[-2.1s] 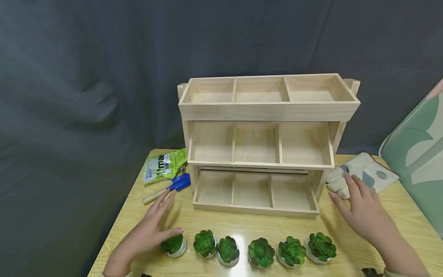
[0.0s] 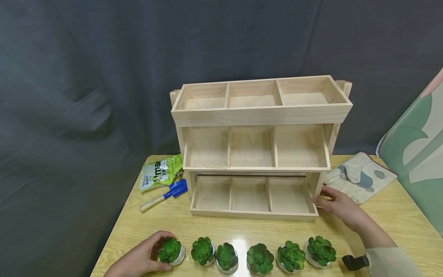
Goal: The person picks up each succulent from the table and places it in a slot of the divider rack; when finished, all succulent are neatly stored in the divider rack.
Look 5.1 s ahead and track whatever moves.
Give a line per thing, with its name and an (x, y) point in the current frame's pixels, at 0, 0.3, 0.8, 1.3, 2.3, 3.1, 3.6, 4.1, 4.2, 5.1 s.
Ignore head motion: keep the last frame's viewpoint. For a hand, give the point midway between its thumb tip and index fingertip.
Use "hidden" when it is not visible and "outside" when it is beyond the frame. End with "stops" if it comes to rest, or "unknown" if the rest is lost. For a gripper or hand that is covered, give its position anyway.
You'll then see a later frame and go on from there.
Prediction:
small succulent in white pot: (172, 252) (171, 252) (169, 249) (168, 242) (188, 209) (209, 197) (214, 194) stops
left hand: (178, 250) (178, 251) (176, 248) (175, 240) (194, 208) (214, 197) (220, 197) (221, 196) (221, 197) (219, 191)

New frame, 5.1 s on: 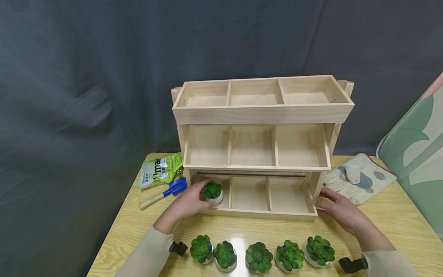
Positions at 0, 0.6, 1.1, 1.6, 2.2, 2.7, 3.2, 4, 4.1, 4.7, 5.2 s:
small succulent in white pot: (201, 249) (201, 249) (201, 249) (201, 249) (201, 249) (201, 249) (201, 248) (200, 242) (200, 242) (212, 218) (228, 199)
left hand: (218, 190) (204, 196) (198, 220) (203, 240) (208, 248) (209, 250) (208, 248) (207, 243) (207, 242) (218, 217) (234, 200)

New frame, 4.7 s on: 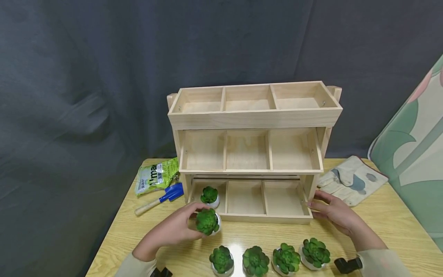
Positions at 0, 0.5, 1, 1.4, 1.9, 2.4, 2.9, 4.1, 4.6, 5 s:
small succulent in white pot: (208, 222) (224, 203) (239, 197) (244, 198) stops
left hand: (214, 221) (230, 204) (245, 199) (250, 201) (251, 203) (252, 204) (253, 202) (228, 221) (225, 244) (224, 254)

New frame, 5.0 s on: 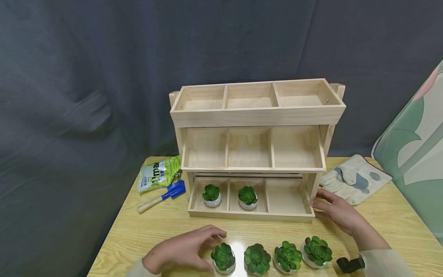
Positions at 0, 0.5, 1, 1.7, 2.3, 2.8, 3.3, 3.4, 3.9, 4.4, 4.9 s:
dark green succulent in white pot: (223, 258) (223, 258) (223, 258) (223, 258) (223, 252) (230, 228) (248, 211) (252, 209) (269, 198) (283, 194) (286, 195)
left hand: (226, 251) (227, 256) (229, 258) (230, 260) (229, 253) (236, 228) (253, 211) (256, 209) (272, 197) (286, 193) (289, 197)

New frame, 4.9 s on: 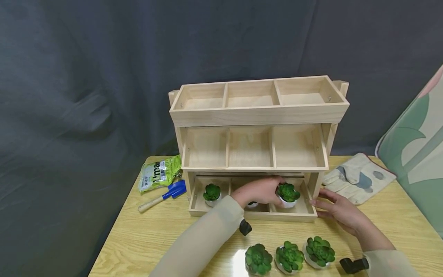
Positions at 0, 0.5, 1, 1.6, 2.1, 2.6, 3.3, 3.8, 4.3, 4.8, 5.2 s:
left hand: (291, 197) (293, 201) (294, 198) (295, 189) (272, 197) (226, 192) (193, 191) (194, 187) stops
right hand: (316, 194) (317, 194) (317, 194) (317, 194) (317, 194) (318, 194) (317, 194) (317, 194) (321, 194) (329, 201) (332, 209)

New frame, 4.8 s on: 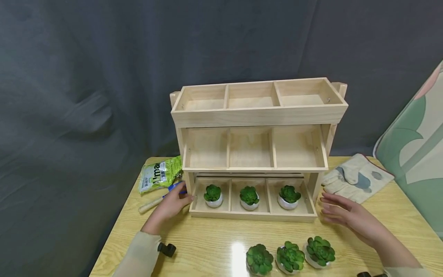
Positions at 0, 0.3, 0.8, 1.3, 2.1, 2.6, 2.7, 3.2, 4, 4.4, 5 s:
large succulent in white pot: (320, 252) (320, 252) (320, 252) (320, 252) (319, 253) (322, 247) (322, 242) (306, 216) (259, 184) (232, 160) (207, 146)
right hand: (328, 201) (331, 209) (336, 224) (330, 242) (323, 249) (327, 244) (326, 240) (311, 216) (262, 185) (237, 163) (213, 147)

